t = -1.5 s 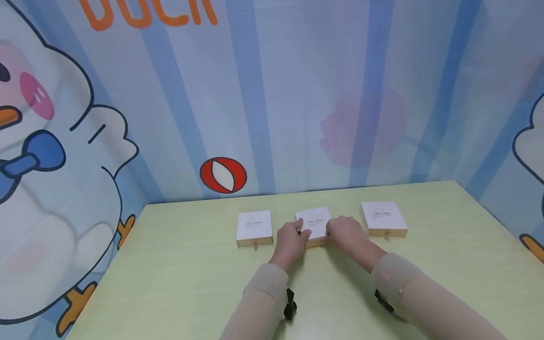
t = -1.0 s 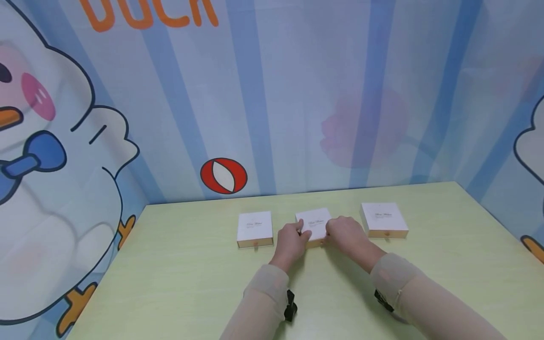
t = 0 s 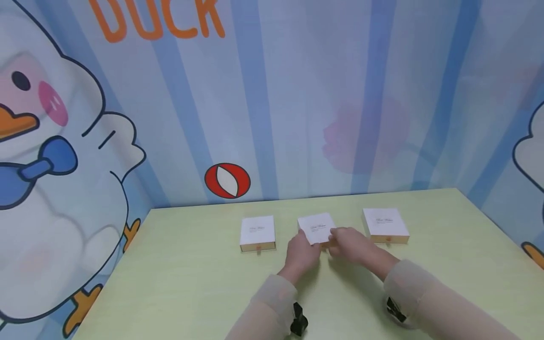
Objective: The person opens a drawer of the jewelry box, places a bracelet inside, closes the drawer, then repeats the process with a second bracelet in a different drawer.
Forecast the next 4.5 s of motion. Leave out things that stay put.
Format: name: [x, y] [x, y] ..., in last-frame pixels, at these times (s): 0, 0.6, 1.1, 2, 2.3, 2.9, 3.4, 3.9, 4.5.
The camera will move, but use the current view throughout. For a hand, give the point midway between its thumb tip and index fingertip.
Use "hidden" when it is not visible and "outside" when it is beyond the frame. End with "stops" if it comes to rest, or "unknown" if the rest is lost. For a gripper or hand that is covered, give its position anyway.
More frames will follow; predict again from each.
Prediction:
left hand: [308, 233] [312, 240] [305, 235] [300, 233] [302, 231] [311, 227] [318, 227] [324, 226] unknown
right hand: [326, 242] [328, 239] [322, 238] [319, 234] [325, 233] [335, 229] [342, 226] [349, 224] [357, 222]

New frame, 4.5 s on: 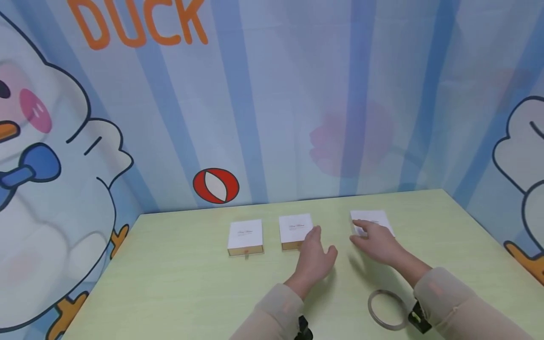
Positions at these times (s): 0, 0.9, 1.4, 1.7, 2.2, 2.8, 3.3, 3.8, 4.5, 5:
right hand: [344, 224] [355, 221] [359, 220] [361, 221] [366, 222] [371, 224] [373, 226] [373, 226] [370, 228] [368, 230]

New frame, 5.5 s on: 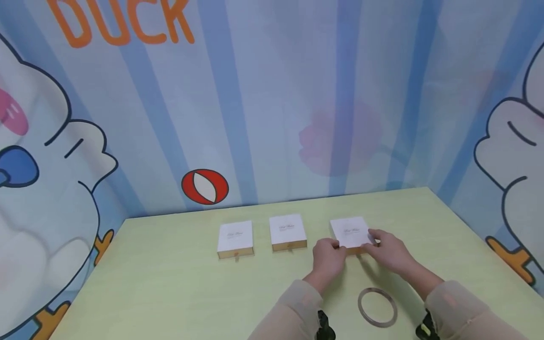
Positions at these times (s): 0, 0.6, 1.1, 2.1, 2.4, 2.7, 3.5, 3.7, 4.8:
right hand: [359, 232] [363, 239] [357, 252] [354, 256] [354, 256] [354, 257] [356, 260] stops

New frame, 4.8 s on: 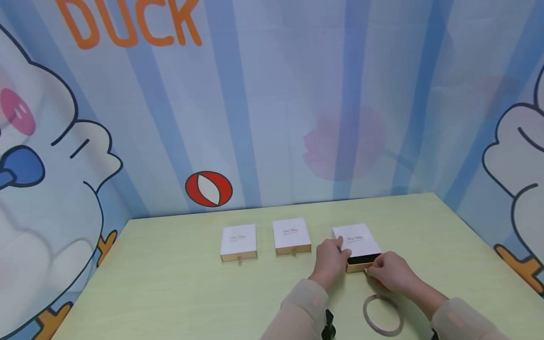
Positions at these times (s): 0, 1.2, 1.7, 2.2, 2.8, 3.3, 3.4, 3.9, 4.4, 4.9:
right hand: [362, 268] [363, 270] [364, 272] [365, 273] [366, 274] [366, 275] [366, 276] stops

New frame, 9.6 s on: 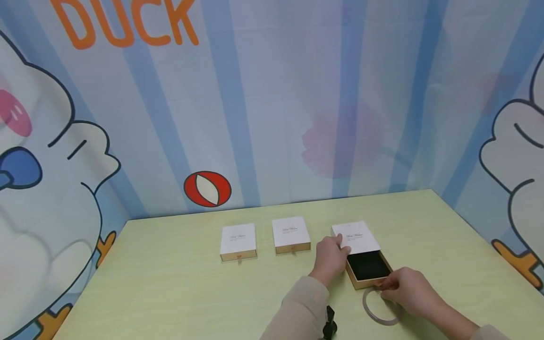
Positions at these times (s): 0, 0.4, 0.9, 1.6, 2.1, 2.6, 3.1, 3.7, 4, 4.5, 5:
pale bangle bracelet: [382, 305] [384, 306] [384, 307] [383, 307] [383, 306] [383, 305] [382, 302] [380, 298] [380, 295] [379, 290] [378, 283]
right hand: [372, 283] [373, 282] [374, 282] [374, 282] [374, 281] [375, 280] [374, 277] [373, 275] [372, 274] [372, 270] [374, 264]

